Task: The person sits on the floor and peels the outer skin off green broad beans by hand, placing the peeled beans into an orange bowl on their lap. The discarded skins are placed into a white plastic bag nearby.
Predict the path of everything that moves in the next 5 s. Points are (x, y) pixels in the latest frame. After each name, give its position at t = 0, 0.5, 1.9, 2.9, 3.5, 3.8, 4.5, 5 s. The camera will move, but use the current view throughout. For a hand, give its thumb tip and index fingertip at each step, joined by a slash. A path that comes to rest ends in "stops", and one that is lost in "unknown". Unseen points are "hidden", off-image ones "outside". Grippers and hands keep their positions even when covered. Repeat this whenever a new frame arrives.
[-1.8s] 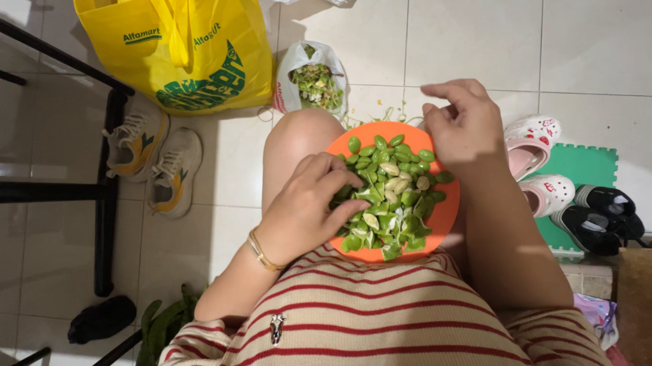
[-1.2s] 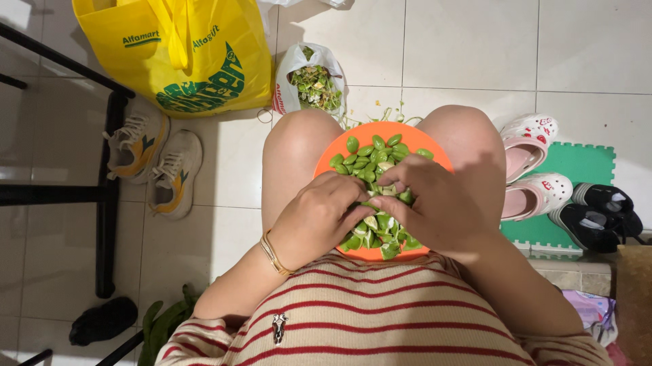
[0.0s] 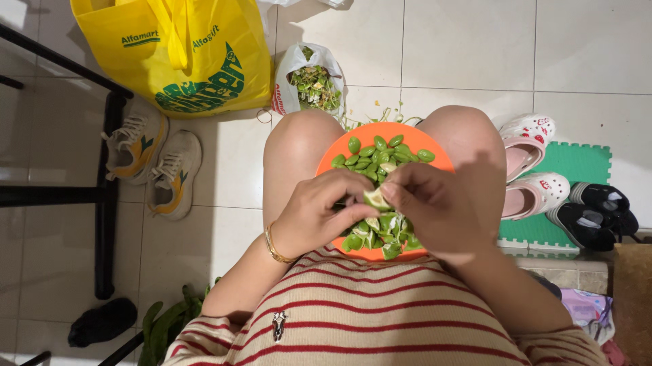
green broad bean: (376, 199) (370, 184) (373, 191) (357, 171) (366, 166) (368, 174) (367, 168) (379, 181)
left hand: (374, 213)/(364, 195) (369, 193)/(358, 166) (374, 203)/(372, 184) (348, 174)/(358, 158) (357, 179)/(355, 161) (364, 185)/(362, 175) (361, 183)/(362, 155) (373, 191)/(364, 183)
right hand: (391, 191)/(392, 195) (388, 192)/(386, 172) (385, 193)/(387, 202) (425, 98)/(422, 90) (377, 178)/(372, 157) (379, 180)/(383, 169) (388, 174)/(393, 161) (395, 172)/(396, 163)

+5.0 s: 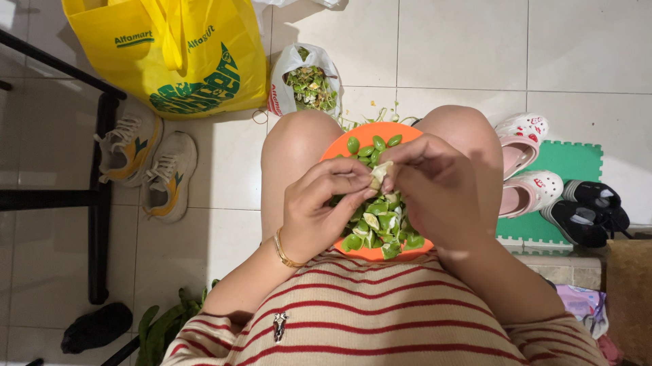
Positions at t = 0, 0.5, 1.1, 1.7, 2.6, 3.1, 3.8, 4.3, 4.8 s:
green broad bean: (376, 180) (369, 170) (352, 169) (366, 165) (364, 164) (364, 164) hidden hidden hidden
green broad bean: hidden hidden hidden hidden hidden hidden (371, 181) (378, 199) (375, 189)
left hand: (369, 190)/(360, 182) (366, 184)/(355, 173) (355, 175)/(353, 163) (350, 177)/(355, 166) (348, 203)/(351, 189) (345, 185)/(352, 170) (370, 190)/(364, 181) (383, 214)/(373, 196) (374, 203)/(359, 192)
right hand: (392, 170)/(392, 162) (397, 168)/(395, 160) (439, 135)/(448, 129) (431, 105)/(428, 99) (382, 203)/(373, 185) (383, 196)/(379, 185) (383, 186)/(388, 185) (387, 184)/(392, 199) (384, 180)/(392, 186)

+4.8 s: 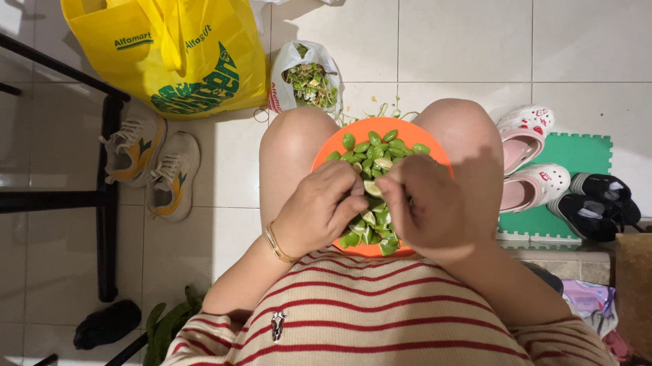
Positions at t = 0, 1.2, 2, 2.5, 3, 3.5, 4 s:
green broad bean: (373, 188) (342, 159) (360, 175) (365, 172) (371, 179) (368, 175) (338, 170)
left hand: (372, 202)/(357, 191) (346, 172)/(350, 146) (363, 185)/(363, 173) (365, 182)/(359, 173) (368, 188)/(368, 171) (358, 193)/(357, 184) (336, 176)/(328, 173)
right hand: (382, 178)/(389, 185) (427, 104)/(428, 95) (365, 180)/(362, 160) (379, 159)/(374, 157) (382, 155)/(373, 163) (382, 155)/(375, 163) (431, 122)/(425, 126)

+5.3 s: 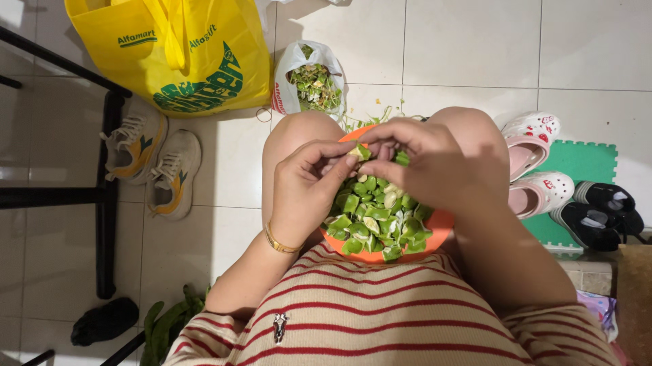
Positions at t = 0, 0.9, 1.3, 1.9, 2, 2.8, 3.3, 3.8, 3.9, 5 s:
green broad bean: (360, 153) (367, 177) (366, 166) (360, 155) stops
green broad bean: hidden hidden hidden hidden hidden (350, 195) (363, 190) (366, 190) (365, 190) (349, 178)
left hand: (352, 160)/(353, 147) (353, 178)/(358, 169) (357, 174)/(361, 163) (334, 171)/(339, 164) (330, 173)/(335, 163) (341, 204)/(338, 192) (350, 198)/(347, 189) (358, 191)/(353, 194) (359, 190)/(354, 195) (334, 168)/(355, 197)
right hand: (365, 165)/(364, 146) (389, 166)/(387, 160) (416, 115)/(417, 106) (416, 114)/(412, 108) (416, 119)/(411, 112) (376, 197)/(367, 178) (371, 198)/(373, 190) (373, 184)/(388, 193) (371, 187)/(387, 195) (407, 137)/(408, 130)

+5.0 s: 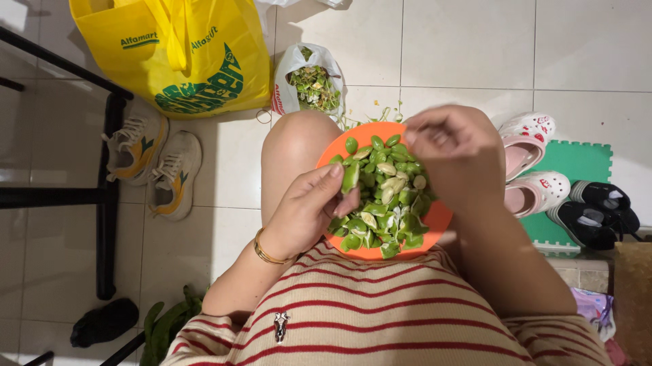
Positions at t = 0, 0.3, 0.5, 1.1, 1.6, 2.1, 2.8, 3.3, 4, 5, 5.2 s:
green broad bean: (350, 176) (360, 174) (364, 171) (371, 172) (368, 186) (367, 191) (365, 181) (372, 180) (383, 162) (378, 181) (376, 183)
left hand: (336, 166)/(356, 195) (349, 171)/(375, 179) (364, 186)/(369, 162) (366, 185)/(361, 166) (354, 176)/(356, 202) (353, 174)/(359, 203) (357, 176)/(354, 189) (353, 175)/(351, 193) (345, 167)/(360, 157) (373, 187)/(370, 183) (382, 198)/(368, 184)
right hand: (408, 136)/(410, 129) (431, 98)/(421, 91) (420, 100)/(415, 96) (384, 166)/(386, 177) (372, 191)/(375, 197) (373, 197)/(378, 198) (363, 203)/(368, 172) (388, 179)/(381, 170) (395, 169)/(389, 153) (391, 167)/(384, 171) (391, 175)/(390, 172)

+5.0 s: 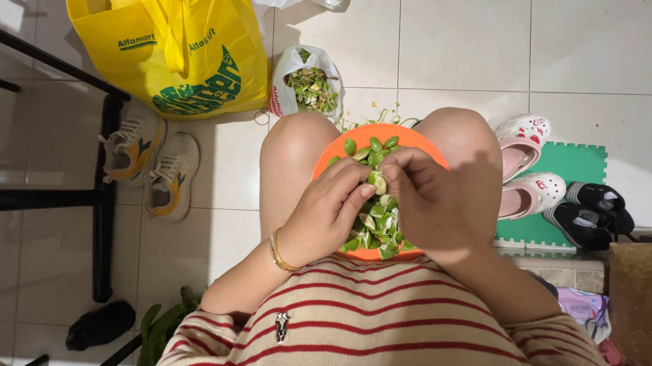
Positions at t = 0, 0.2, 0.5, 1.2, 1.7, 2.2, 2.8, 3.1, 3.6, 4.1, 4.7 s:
orange bowl: (381, 193) (381, 193) (381, 193) (381, 193) (381, 193) (381, 193) (381, 193) (381, 193) (381, 193) (381, 193) (366, 190)
green broad bean: (377, 182) (376, 184) (372, 190) (373, 184) (350, 153) (356, 158) (377, 170) (391, 166) hidden hidden hidden
pale green bean skin: hidden hidden hidden (391, 171) (356, 174) (362, 178) (360, 190) (332, 167) (331, 100) hidden hidden
left hand: (372, 188)/(370, 184) (381, 199)/(367, 185) (384, 203)/(365, 189) (364, 189)/(373, 180) (336, 156)/(358, 155) (343, 159)/(365, 154) (358, 168)/(373, 172) (324, 174)/(347, 148) (336, 110)/(344, 87) (366, 99)/(371, 91) (347, 126)/(355, 125)
right hand: (391, 168)/(383, 172) (390, 176)/(389, 173) (390, 186)/(391, 184) (406, 162)/(405, 161) (368, 190)/(370, 178) (355, 199)/(355, 189) (379, 177)/(375, 158) (400, 178)/(386, 158) (413, 163)/(406, 152) (439, 147)/(435, 139) (417, 181)/(412, 171)

